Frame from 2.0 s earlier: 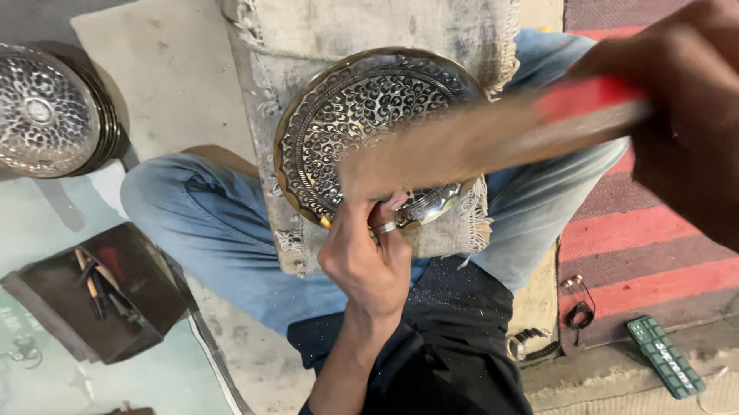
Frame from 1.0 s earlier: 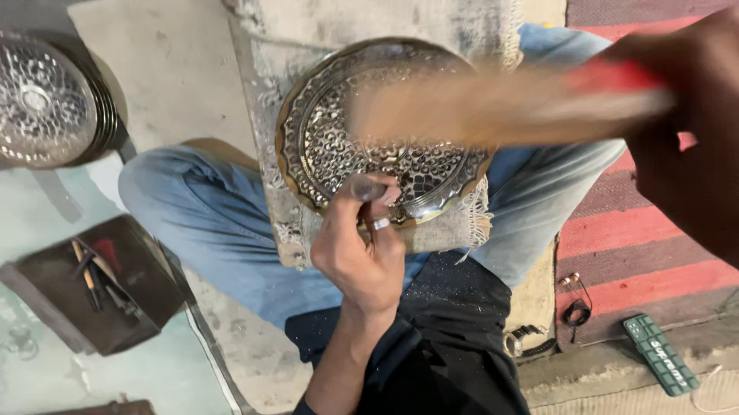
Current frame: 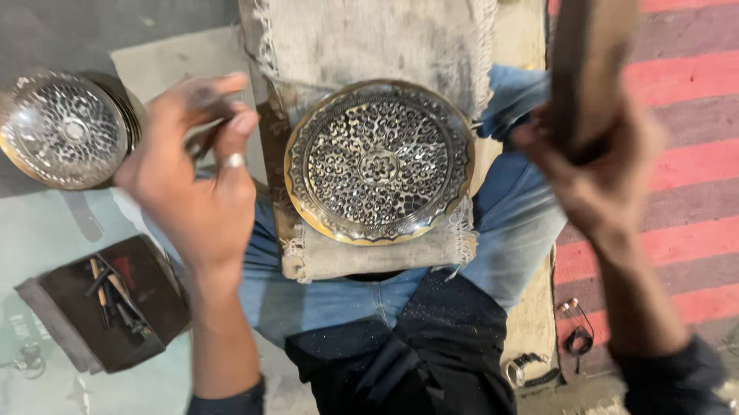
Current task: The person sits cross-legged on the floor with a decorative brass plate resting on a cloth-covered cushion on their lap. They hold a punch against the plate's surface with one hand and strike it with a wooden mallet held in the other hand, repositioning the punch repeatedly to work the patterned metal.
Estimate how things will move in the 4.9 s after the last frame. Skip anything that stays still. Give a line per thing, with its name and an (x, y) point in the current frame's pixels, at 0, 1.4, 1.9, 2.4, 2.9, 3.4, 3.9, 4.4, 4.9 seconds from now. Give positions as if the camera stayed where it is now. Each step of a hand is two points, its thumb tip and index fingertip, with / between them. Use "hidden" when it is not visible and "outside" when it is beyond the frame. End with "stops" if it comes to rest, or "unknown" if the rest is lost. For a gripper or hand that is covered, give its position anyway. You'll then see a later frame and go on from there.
wooden mallet with red tape: (591, 63) (666, 21) (539, 108) (566, 115) (577, 123) (649, 111) (660, 238) (604, 200) (552, 179)
metal punch: (208, 115) (281, 113) outside outside outside (234, 108) (367, 179) (436, 196) (440, 198)
thin beige cord: (341, 88) (386, 114) (385, 129) stops
left hand: (243, 110)/(223, 92) (295, 125)/(280, 93) outside outside (377, 5)/outside (285, 95)/(273, 71) (389, 199)/(377, 173) (405, 196)/(439, 176) (401, 197)/(440, 177)
right hand: (527, 137)/(558, 114) (491, 117)/(532, 111) (461, 186)/(477, 155) (463, 184)/(494, 153) (465, 183)/(501, 156) (520, 167)/(553, 150) (571, 203)/(592, 204) (526, 195)/(538, 188) (563, 177)/(561, 168)

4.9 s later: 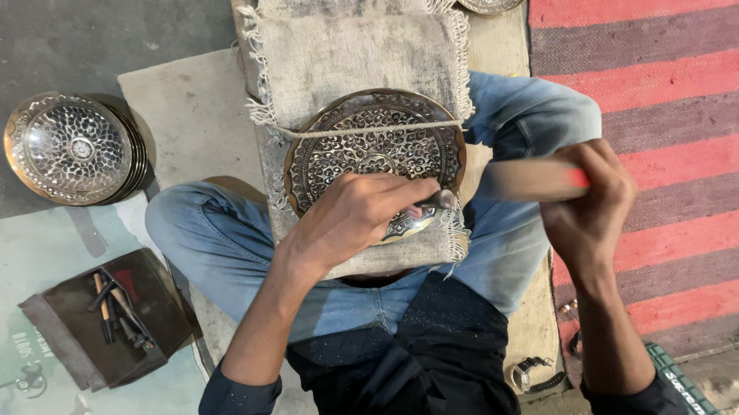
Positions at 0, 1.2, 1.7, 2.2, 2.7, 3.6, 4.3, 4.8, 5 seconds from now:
wooden mallet with red tape: (543, 181) (527, 168) (545, 164) (586, 155) (620, 135) (626, 148) (510, 167) (516, 167) (504, 172)
metal punch: (434, 202) (431, 198) (433, 200) (434, 200) (422, 182) (425, 193) (424, 189) (428, 190) (421, 189)
left hand: (396, 203)/(433, 181) (395, 200)/(430, 179) (394, 200)/(428, 179) (392, 198)/(427, 181) (400, 188)/(423, 170) (393, 195)/(424, 175) stops
right hand: (554, 179)/(551, 170) (553, 172)/(556, 163) (528, 183)/(532, 169) (519, 179)/(532, 173) (522, 179)/(537, 178) (534, 174)/(548, 173) (548, 163)/(545, 159) (537, 169)/(542, 161) (541, 176)/(538, 163)

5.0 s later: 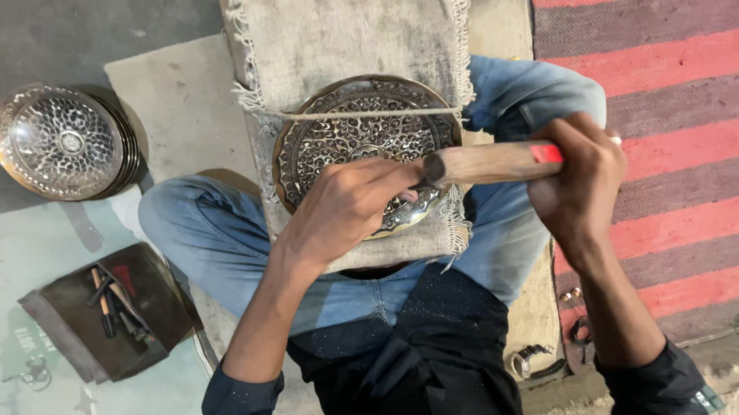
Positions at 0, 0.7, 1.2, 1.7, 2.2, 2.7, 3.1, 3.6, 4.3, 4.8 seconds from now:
wooden mallet with red tape: (506, 161) (607, 113) (626, 119) (578, 127) (495, 152) (498, 150) (497, 152) (492, 155) (639, 172) (649, 96)
metal punch: (420, 181) (420, 176) (420, 176) (418, 178) (410, 178) (412, 177) (412, 177) (406, 178) (403, 155) (333, 208)
left hand: (387, 184)/(427, 163) (381, 179)/(416, 158) (387, 177)/(418, 157) (381, 183)/(411, 158) (378, 180)/(412, 157) (380, 178)/(413, 163) (377, 179)/(411, 157) (380, 179)/(412, 161) (401, 171)/(423, 142) (363, 196)/(343, 193)
right hand: (543, 166)/(541, 152) (541, 141)/(560, 138) (560, 144)/(569, 140) (534, 134)/(545, 138) (542, 141)/(539, 125) (542, 145)/(532, 126) (531, 141)/(534, 132) (524, 144)/(539, 139) (557, 196)/(581, 164) (586, 135)/(615, 84)

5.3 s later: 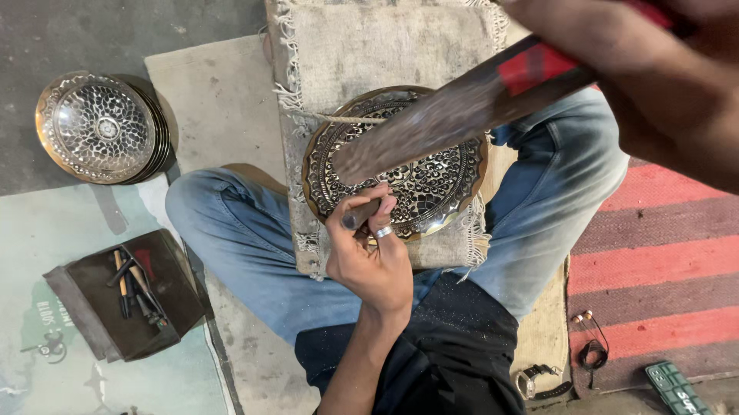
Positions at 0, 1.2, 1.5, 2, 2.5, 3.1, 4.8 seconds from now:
wooden mallet with red tape: (491, 98) (423, 133) (413, 147) (416, 148) (418, 151) (428, 140) outside
metal punch: (361, 213) (362, 219) (365, 231) (363, 229) (364, 228) (364, 224) (401, 187)
left hand: (381, 201)/(366, 193) (379, 201)/(368, 190) (377, 202)/(368, 197) (376, 203)/(369, 196) (377, 201)/(367, 195) (380, 199)/(365, 189) (414, 199)/(407, 168)
right hand: (532, 87)/(497, 14) (483, 117)/(403, 62) (509, 124)/(425, 73) (506, 120)/(441, 72) (506, 123)/(449, 65) (505, 118)/(455, 65) (689, 165)/(726, 110)

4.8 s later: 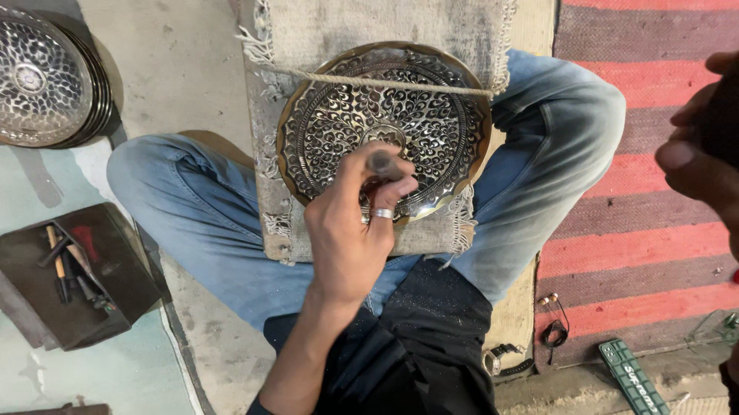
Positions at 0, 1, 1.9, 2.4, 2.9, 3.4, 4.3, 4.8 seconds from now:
wooden mallet with red tape: (718, 121) (668, 121) (547, 171) (631, 159) (662, 153) (517, 102) (440, 142) (438, 141)
metal punch: (385, 167) (444, 175) (451, 179) (438, 164) (349, 183) (364, 198) (364, 220) (365, 202)
left hand: (397, 180)/(392, 146) (404, 173)/(460, 156) (413, 171)/(458, 170) (415, 167)/(462, 154) (387, 188)/(356, 178) (380, 196)/(368, 180) (378, 199)/(363, 188) (382, 197)/(368, 182)
right hand: (665, 157)/(705, 104) (577, 197)/(634, 155) (590, 195)/(607, 165) (561, 203)/(606, 163) (591, 191)/(633, 147) (590, 103)/(595, 67) (526, 124)/(466, 57) (516, 127)/(475, 70)

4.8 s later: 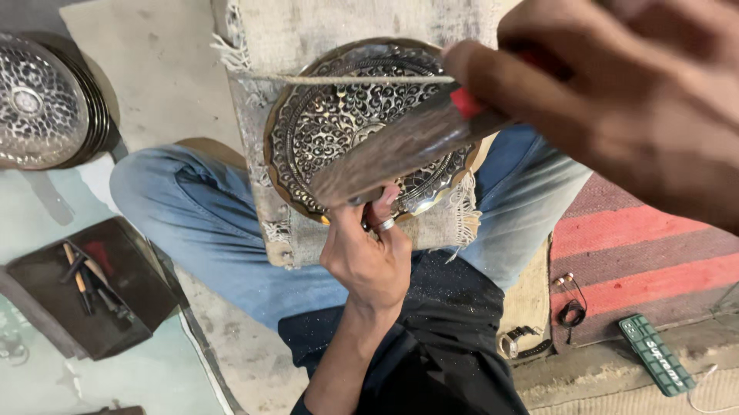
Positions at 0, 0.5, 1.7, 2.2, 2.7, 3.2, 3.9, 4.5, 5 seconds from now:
wooden mallet with red tape: (433, 133) (438, 138) (500, 70) (683, 131) (535, 146) (687, 122) (529, 148) (619, 118) (597, 146)
metal punch: (366, 198) (367, 208) (341, 205) (440, 158) (441, 161) (443, 158) (444, 163) (448, 162) (452, 165)
left hand: (383, 192)/(367, 179) (380, 194)/(367, 183) (358, 197)/(344, 177) (405, 158)/(442, 137) (407, 161)/(441, 143) (404, 159)/(440, 141) (405, 157)/(445, 140) (408, 159)/(446, 140) (408, 160)/(452, 141)
right hand: (514, 112)/(465, 56) (527, 116)/(470, 50) (575, 118)/(573, 84) (584, 189)/(640, 142) (601, 170)/(593, 132) (593, 156)/(663, 107) (567, 156)/(581, 136) (558, 165)/(595, 133) (554, 158)/(588, 139)

